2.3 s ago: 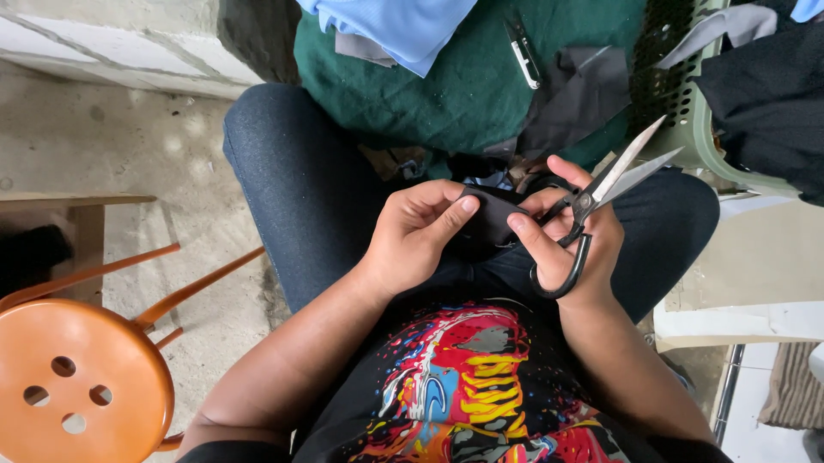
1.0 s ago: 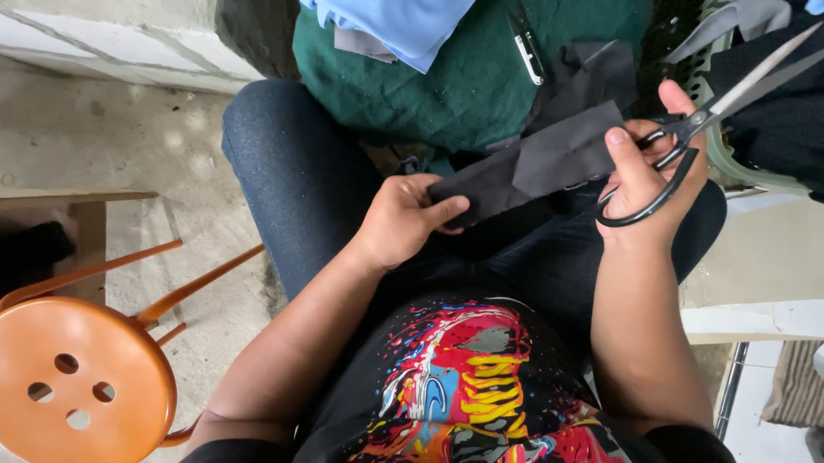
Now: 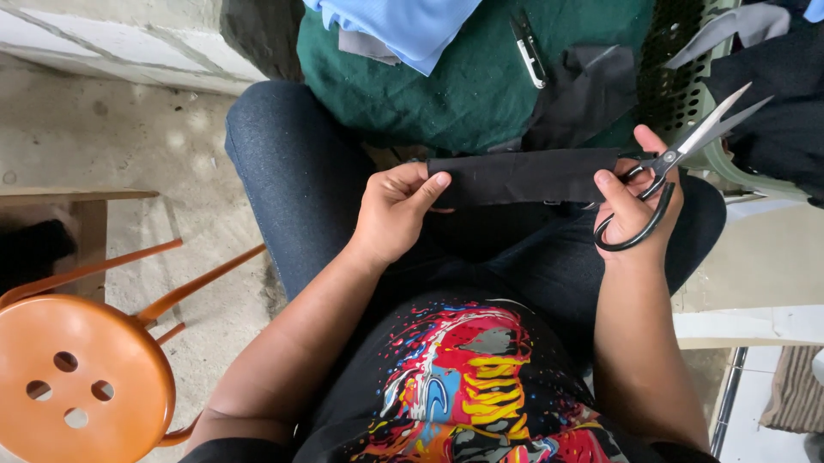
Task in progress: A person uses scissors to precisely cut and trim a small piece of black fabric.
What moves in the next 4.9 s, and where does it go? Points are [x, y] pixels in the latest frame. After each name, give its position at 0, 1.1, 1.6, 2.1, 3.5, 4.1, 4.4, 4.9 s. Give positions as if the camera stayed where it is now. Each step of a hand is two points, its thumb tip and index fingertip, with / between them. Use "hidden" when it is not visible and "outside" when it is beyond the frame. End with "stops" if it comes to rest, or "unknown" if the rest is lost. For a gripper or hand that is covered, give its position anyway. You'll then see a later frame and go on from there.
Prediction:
black-handled scissors: [667, 161] [536, 198] [578, 184] [592, 181] [612, 171] [599, 180] [581, 197] [563, 196]
black fabric strip: [521, 177] [474, 230] [492, 222] [494, 221] [502, 207] [496, 207] [487, 210] [482, 206]
left hand: [447, 176]/[443, 199] [483, 225]/[485, 215] [478, 216]/[477, 204] [481, 211]/[478, 201] [484, 214]/[499, 201] [481, 195]/[483, 186] [474, 193]/[468, 194] [472, 192]/[463, 189]
right hand: [603, 174]/[642, 132] [483, 218]/[498, 170] [509, 207]/[545, 150] [519, 203]/[560, 148] [532, 191]/[579, 143] [523, 186]/[577, 143] [507, 194]/[562, 151] [497, 194]/[555, 148]

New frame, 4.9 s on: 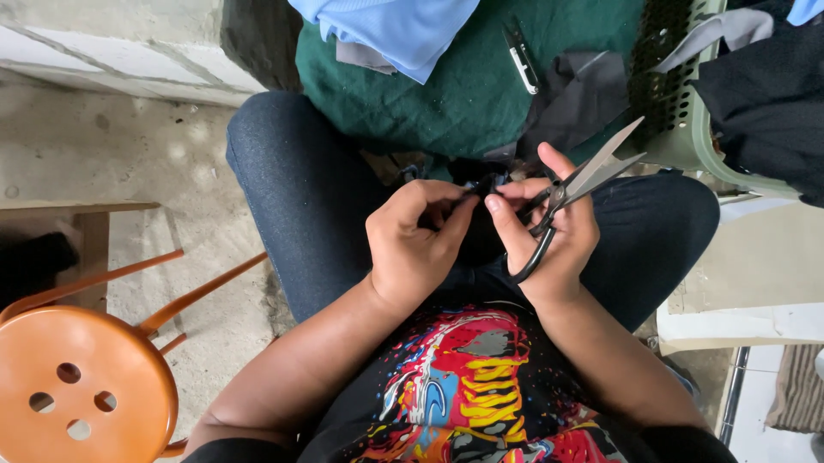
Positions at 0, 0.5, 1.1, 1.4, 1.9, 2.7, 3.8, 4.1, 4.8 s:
black-handled scissors: [558, 197] [558, 197] [560, 189] [562, 192] [549, 195] [505, 203] [580, 161] [520, 208] [547, 197]
black fabric strip: [479, 208] [484, 209] [487, 212] [491, 209] [476, 217] [466, 222] [475, 211] [454, 214] [477, 190]
left hand: [468, 195]/[460, 192] [482, 207]/[483, 198] [478, 203]/[487, 194] [485, 206]/[492, 197] [476, 223]/[486, 183] [448, 203]/[471, 197] [414, 185]/[428, 183] [427, 199]/[448, 190] [453, 206]/[473, 180]
right hand: [493, 196]/[548, 150] [496, 196]/[550, 146] [493, 198]/[541, 148] [501, 202]/[543, 150] [492, 212]/[522, 158] [466, 235]/[477, 176] [531, 189]/[548, 134] [459, 229]/[495, 165] [484, 200]/[522, 156]

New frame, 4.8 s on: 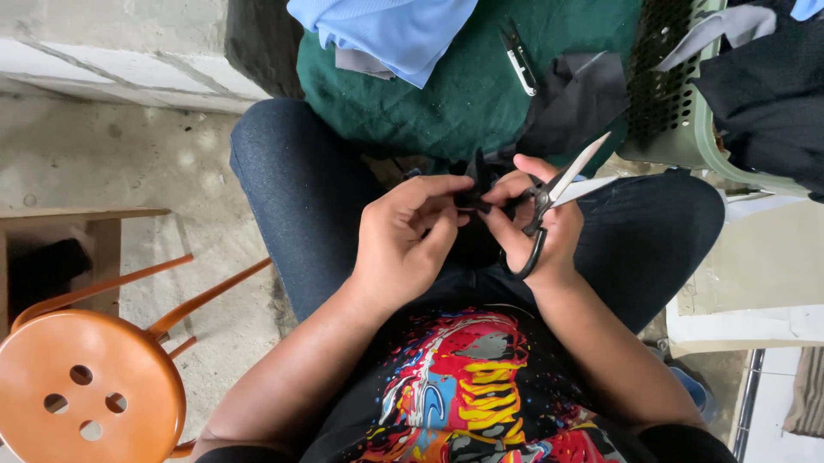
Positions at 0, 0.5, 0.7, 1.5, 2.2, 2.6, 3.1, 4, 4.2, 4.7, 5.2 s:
black-handled scissors: [543, 199] [550, 184] [548, 183] [564, 193] [559, 188] [565, 187] [566, 188] [567, 176] [542, 176] [515, 208] [514, 216]
black fabric strip: [472, 193] [482, 204] [482, 204] [482, 212] [486, 217] [484, 215] [484, 214] [481, 202] [456, 190] [430, 190] [431, 192]
left hand: [449, 210]/[468, 184] [476, 207]/[484, 185] [484, 209]/[488, 186] [477, 208]/[483, 187] [478, 213]/[493, 196] [482, 215]/[488, 188] [483, 212]/[487, 190] [498, 214]/[502, 213] [461, 180]/[468, 178] [420, 166]/[425, 162] [420, 171]/[428, 166]
right hand: [481, 203]/[517, 158] [487, 206]/[517, 152] [486, 205]/[515, 152] [493, 210]/[536, 151] [493, 211]/[528, 149] [497, 209]/[534, 150] [494, 210]/[534, 150] [501, 196]/[540, 145] [476, 215]/[514, 149] [461, 228]/[491, 171] [463, 228]/[482, 176]

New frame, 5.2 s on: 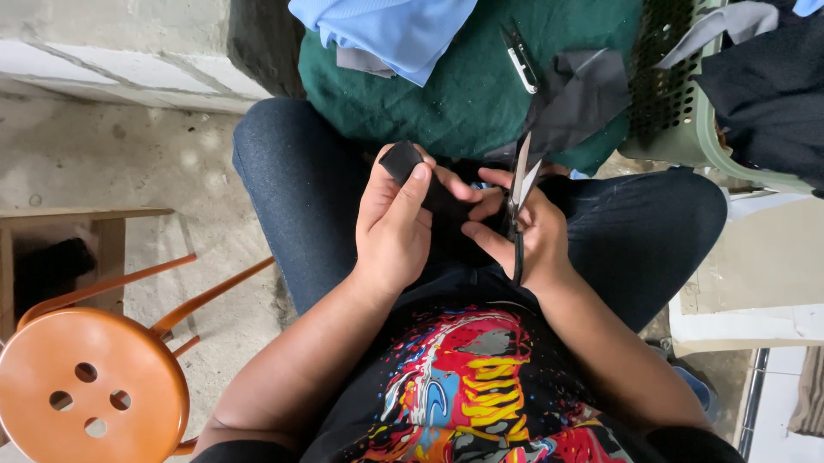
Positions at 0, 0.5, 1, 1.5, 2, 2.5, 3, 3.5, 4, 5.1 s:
black-handled scissors: [515, 213] [509, 216] [508, 216] [520, 203] [530, 198] [515, 221] [541, 208] [576, 207] [562, 207] [551, 197]
black fabric strip: [431, 189] [431, 194] [418, 191] [420, 193] [420, 184] [455, 236] [482, 231] [497, 220] [494, 223] [488, 219]
left hand: [420, 168]/[428, 163] [426, 169]/[437, 169] [393, 151]/[402, 148] [378, 147]/[389, 145] [365, 146]/[369, 140] [421, 240]/[433, 208] [476, 243]/[479, 216] [477, 220]/[485, 209] [475, 224]/[482, 211] [468, 207]/[476, 207]
right hand: [464, 226]/[483, 174] [459, 231]/[478, 177] [454, 236]/[471, 181] [462, 226]/[486, 171] [485, 216]/[501, 172] [487, 236]/[479, 188] [503, 228]/[506, 175] [515, 226]/[546, 160] [507, 221]/[525, 165] [512, 223]/[526, 166]

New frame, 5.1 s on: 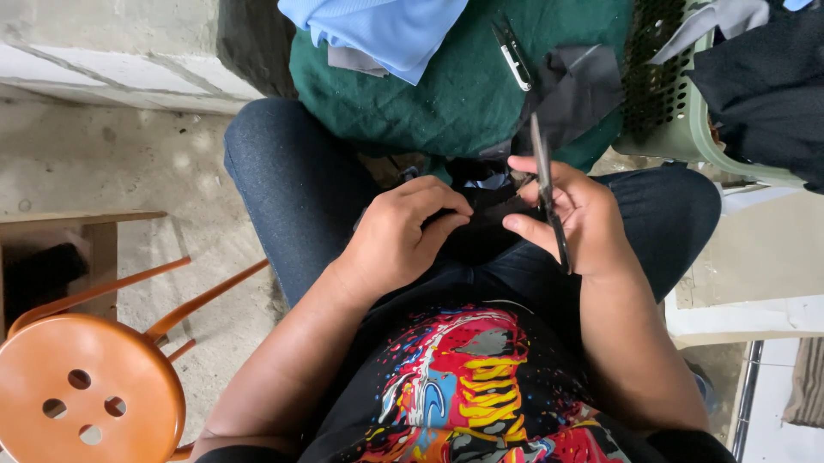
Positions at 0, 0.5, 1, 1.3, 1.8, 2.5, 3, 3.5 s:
black-handled scissors: [547, 195] [554, 187] [569, 178] [572, 173] [565, 181] [564, 178] [572, 169] [596, 158]
left hand: [464, 207]/[473, 207] [461, 202]/[468, 201] [464, 201]/[471, 196] [467, 203]/[477, 203] [467, 205]/[476, 200] [471, 230]/[489, 236] [470, 257]/[488, 246] [453, 260]/[450, 242]
right hand: [508, 221]/[522, 164] [509, 208]/[527, 155] [510, 205]/[542, 143] [504, 206]/[543, 134] [507, 203]/[530, 151] [513, 196]/[534, 145] [517, 186]/[541, 135] [540, 175]/[566, 125]

